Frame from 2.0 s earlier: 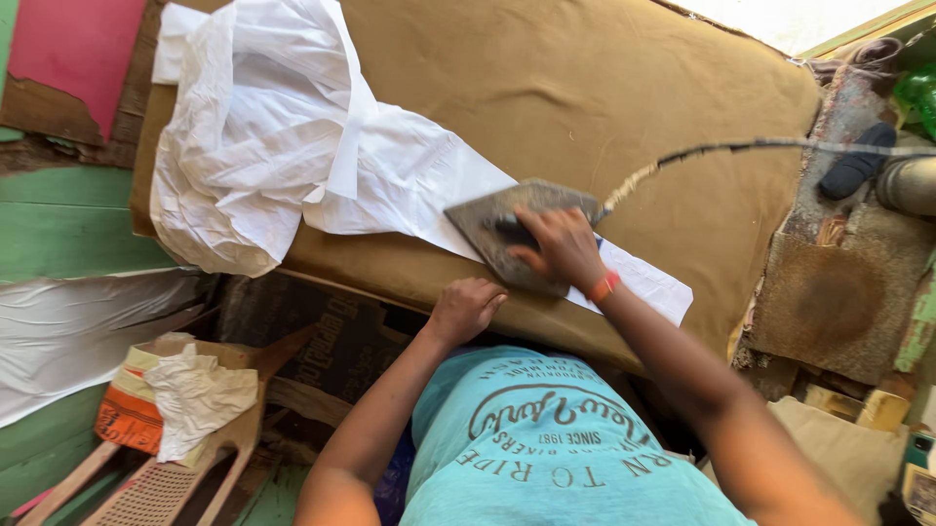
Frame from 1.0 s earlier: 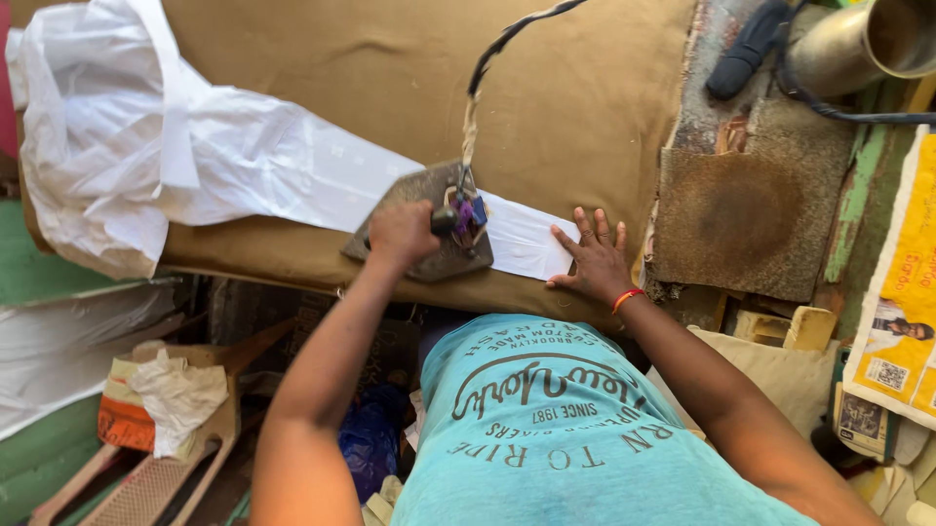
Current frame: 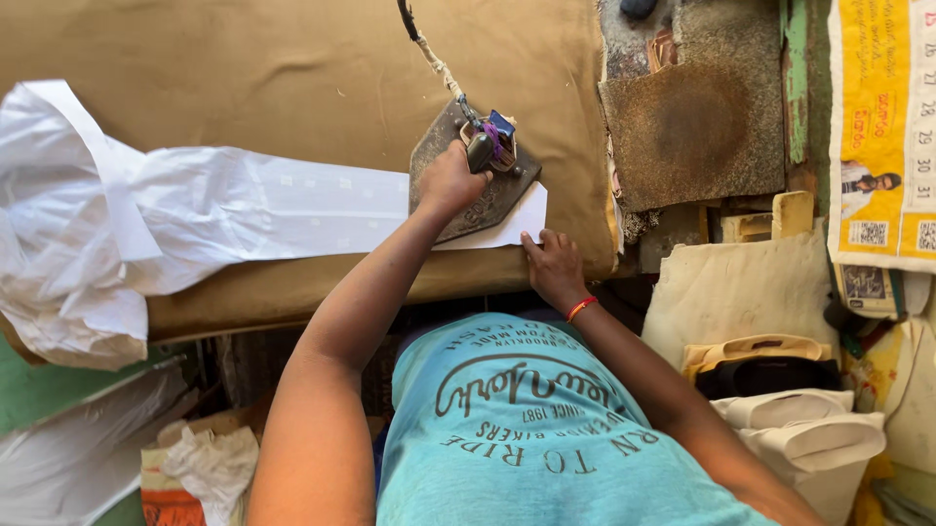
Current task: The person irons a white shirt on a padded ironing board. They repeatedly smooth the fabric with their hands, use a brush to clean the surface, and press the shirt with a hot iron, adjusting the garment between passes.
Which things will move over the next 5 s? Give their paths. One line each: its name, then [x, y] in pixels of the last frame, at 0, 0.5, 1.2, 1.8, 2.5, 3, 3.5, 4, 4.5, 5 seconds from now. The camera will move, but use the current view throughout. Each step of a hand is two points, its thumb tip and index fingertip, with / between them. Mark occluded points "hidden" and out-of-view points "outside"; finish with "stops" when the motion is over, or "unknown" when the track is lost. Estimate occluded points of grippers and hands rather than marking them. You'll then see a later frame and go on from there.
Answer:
white shirt: [132, 219] [134, 223] [143, 214] [157, 201] [127, 225] [139, 251] stops
heavy metal corded iron: [471, 168] [479, 171] [484, 176] [495, 179] [506, 220] [498, 243] [495, 230] [490, 222] [498, 209] [592, 141]
left hand: [491, 175]/[464, 157] [491, 181]/[469, 153] [486, 188]/[469, 164] [489, 197]/[479, 171] [509, 208]/[508, 185] [355, 375]/[349, 385] [418, 378]/[415, 379] [425, 356]/[419, 354] [410, 342]/[402, 338] [368, 349]/[359, 345]
right hand: [533, 257]/[522, 237] [532, 266]/[524, 241] [529, 233]/[533, 244] [536, 235]/[536, 245] [579, 207]/[579, 213] [484, 250]/[465, 228] [486, 224]/[474, 199] [477, 213]/[469, 187] [494, 199]/[479, 168] [588, 105]/[591, 86]

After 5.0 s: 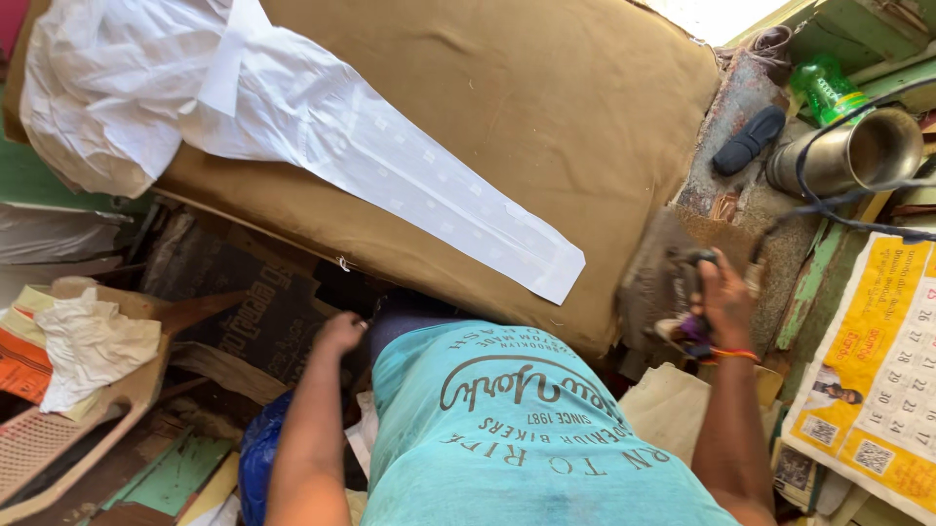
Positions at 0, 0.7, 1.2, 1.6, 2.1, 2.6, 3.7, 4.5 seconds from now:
white shirt: [212, 91] [271, 64] outside outside outside outside outside outside
heavy metal corded iron: [682, 292] [708, 296] stops
left hand: [365, 321]/[357, 312] [255, 16]/[280, 11] outside unknown
right hand: [704, 265]/[708, 253] [554, 273]/[571, 280] [645, 243]/[640, 247] outside outside outside unknown

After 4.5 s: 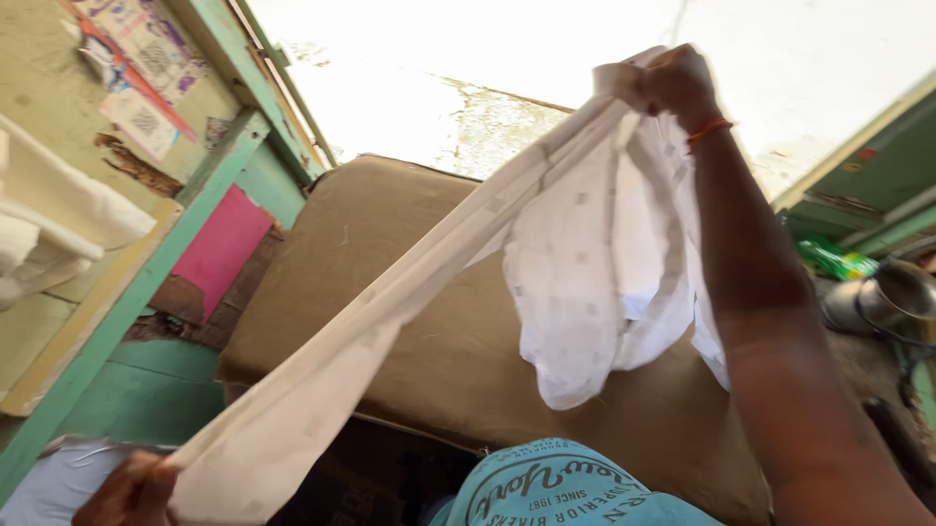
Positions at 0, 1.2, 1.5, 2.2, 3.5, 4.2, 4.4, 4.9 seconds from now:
white shirt: [563, 234] [405, 278] [418, 291] [529, 329] [537, 299] [538, 309] stops
left hand: [178, 453]/[181, 462] [504, 374]/[501, 371] [496, 375]/[497, 373] [607, 457]/[621, 455] [486, 256]/[478, 241] [443, 276]/[428, 253] [380, 301]/[386, 307] [422, 363]/[417, 384]
right hand: [626, 74]/[638, 92] [557, 277]/[553, 280] [550, 265]/[544, 268] [646, 343]/[668, 320] [651, 247]/[649, 252] [688, 254]/[694, 252] [673, 310]/[675, 309] [647, 420]/[654, 420]

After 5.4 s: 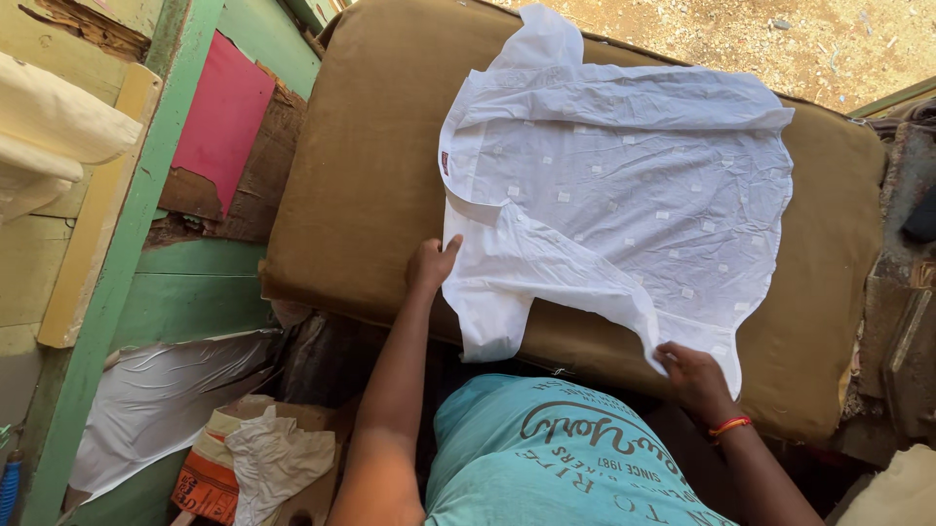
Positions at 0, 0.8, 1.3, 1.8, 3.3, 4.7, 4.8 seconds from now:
white shirt: [607, 197] [580, 204] [593, 208] [604, 203] [600, 170] [585, 191] [588, 180]
left hand: [461, 242]/[442, 263] [418, 242]/[424, 255] [427, 247]/[420, 265] [427, 229]/[418, 236] [529, 102]/[514, 87] [536, 208]/[520, 155] [538, 255]/[538, 195]
right hand: [660, 364]/[657, 356] [706, 329]/[700, 344] [729, 342]/[733, 358] [747, 331]/[750, 339] [760, 114]/[768, 119] [692, 221]/[719, 198] [703, 250]/[736, 233]

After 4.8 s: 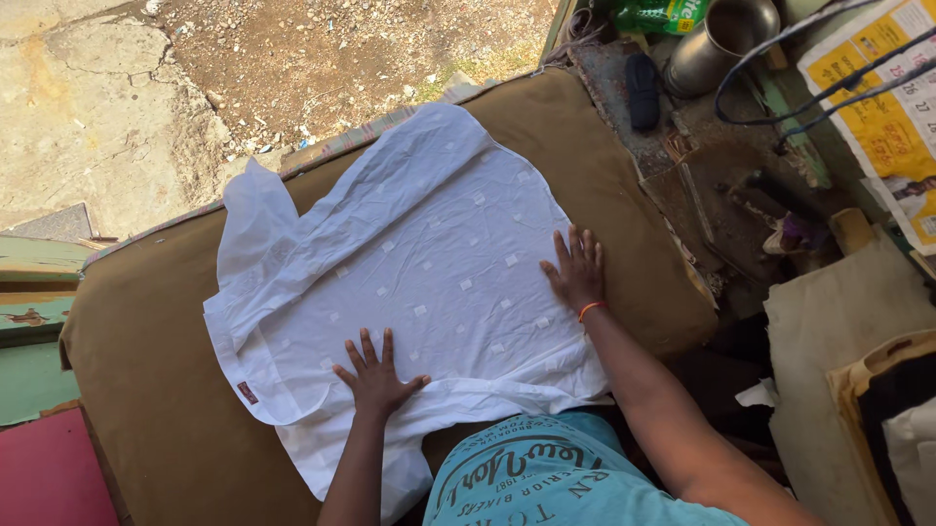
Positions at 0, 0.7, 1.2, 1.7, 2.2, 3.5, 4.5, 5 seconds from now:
white shirt: [409, 285] [418, 287] [408, 366] [418, 308] [423, 281] [433, 291] [420, 271] [407, 292]
dark blue oval brush: [642, 92] [642, 92] [616, 117] [559, 143] [286, 366] [554, 150] [462, 325] [548, 225]
left hand: [423, 376]/[382, 327] [482, 346]/[460, 313] [613, 356]/[595, 324] [500, 331]/[487, 308] [288, 416]/[266, 388] [360, 298]/[332, 287] [490, 397]/[482, 391] [485, 347]/[484, 335]
right hand: [538, 263]/[549, 230] [547, 336]/[552, 296] [614, 133]/[621, 107] [555, 153]/[549, 144] [279, 406]/[253, 388] [555, 168]/[538, 144] [485, 343]/[464, 326] [555, 248]/[550, 221]

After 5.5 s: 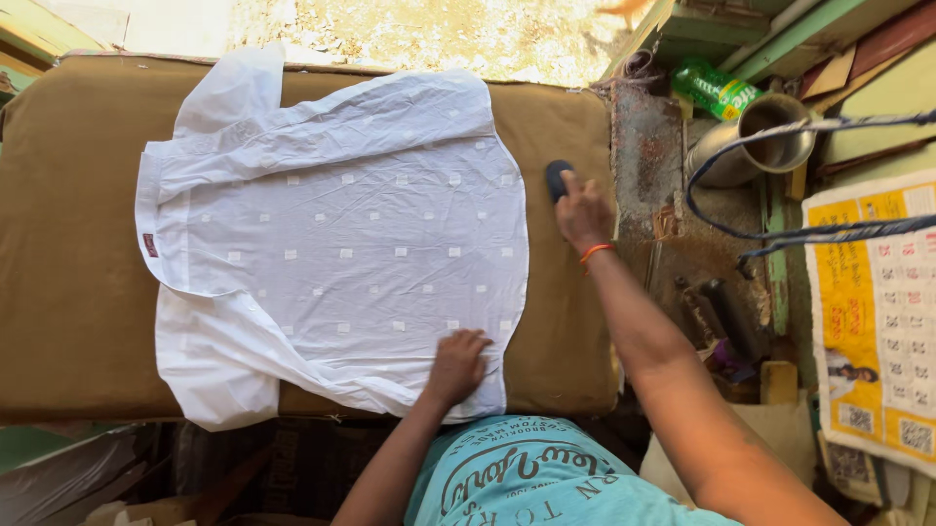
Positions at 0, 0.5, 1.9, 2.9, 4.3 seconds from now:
white shirt: [344, 241] [371, 262] [371, 215] [365, 220] [355, 259]
heavy metal corded iron: [709, 321] [709, 321] [239, 308] [103, 286] [338, 282]
dark blue oval brush: [562, 184] [673, 167] stops
left hand: [478, 359]/[486, 344] [543, 284]/[529, 250] [181, 272]/[166, 271] [145, 277]/[151, 282] [317, 358]/[311, 346]
right hand: [569, 196]/[572, 173] [656, 215]/[663, 195] [296, 290]/[305, 268] [160, 225]/[186, 192] [365, 254]/[377, 216]

